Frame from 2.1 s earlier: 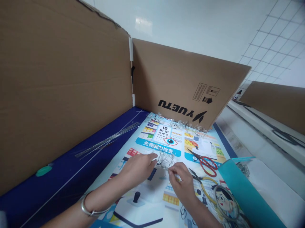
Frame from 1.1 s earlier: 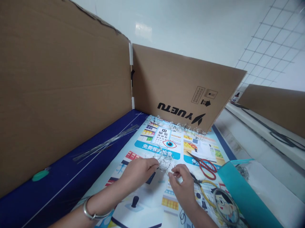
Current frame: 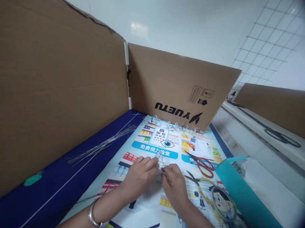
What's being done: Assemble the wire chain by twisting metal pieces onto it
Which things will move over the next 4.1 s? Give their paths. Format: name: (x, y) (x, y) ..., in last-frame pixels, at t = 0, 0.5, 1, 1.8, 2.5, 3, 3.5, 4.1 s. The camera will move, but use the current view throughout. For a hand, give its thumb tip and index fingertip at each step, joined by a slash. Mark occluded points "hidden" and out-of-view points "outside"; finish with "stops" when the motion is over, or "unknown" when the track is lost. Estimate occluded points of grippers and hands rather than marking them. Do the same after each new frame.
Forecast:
left hand: (155, 168)/(158, 168) (156, 170)/(161, 168) (159, 168)/(164, 170) (159, 171)/(164, 171) (160, 173)/(164, 173) (158, 169)/(161, 170) (159, 175)/(164, 174) (159, 173)/(163, 173)
right hand: (166, 175)/(161, 173) (166, 173)/(161, 166) (167, 175)/(161, 164) (165, 174)/(170, 174) (169, 174)/(171, 172) (172, 174)/(174, 171) (175, 176)/(175, 172) (177, 172)/(178, 169)

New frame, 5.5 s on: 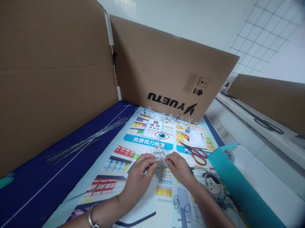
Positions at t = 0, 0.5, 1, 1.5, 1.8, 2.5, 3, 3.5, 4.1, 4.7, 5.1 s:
left hand: (154, 164)/(158, 164) (158, 162)/(163, 162) (158, 161)/(162, 162) (156, 159)/(160, 158) (154, 156)/(157, 157) (156, 160)/(160, 161) (155, 159)/(161, 158) (150, 154)/(154, 152) (154, 161)/(154, 150) (159, 171)/(161, 155) (160, 172)/(162, 156)
right hand: (170, 161)/(166, 163) (168, 161)/(164, 162) (171, 159)/(166, 159) (164, 160)/(161, 159) (161, 164)/(157, 164) (165, 159)/(161, 157) (165, 156)/(162, 156) (168, 156)/(163, 156) (167, 157)/(162, 156) (166, 159)/(161, 156) (166, 159)/(162, 158)

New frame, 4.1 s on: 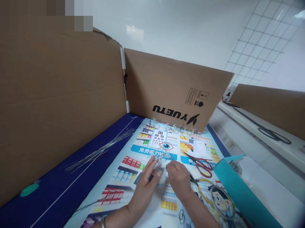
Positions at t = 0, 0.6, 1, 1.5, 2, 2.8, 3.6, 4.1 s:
left hand: (159, 172)/(158, 160) (164, 182)/(165, 166) (165, 183)/(166, 167) (162, 181)/(165, 167) (163, 185)/(166, 167) (146, 163)/(150, 159) (158, 149)/(160, 153) (151, 154)/(154, 148)

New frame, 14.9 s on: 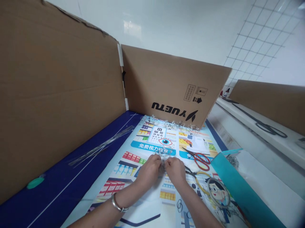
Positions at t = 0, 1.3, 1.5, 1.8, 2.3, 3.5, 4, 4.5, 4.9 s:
right hand: (169, 162)/(167, 167) (166, 162)/(165, 164) (166, 162)/(165, 164) (166, 162)/(165, 164) (167, 162)/(166, 164) (165, 162)/(163, 163) (165, 162)/(164, 159) (166, 163)/(164, 156) (167, 162)/(165, 156)

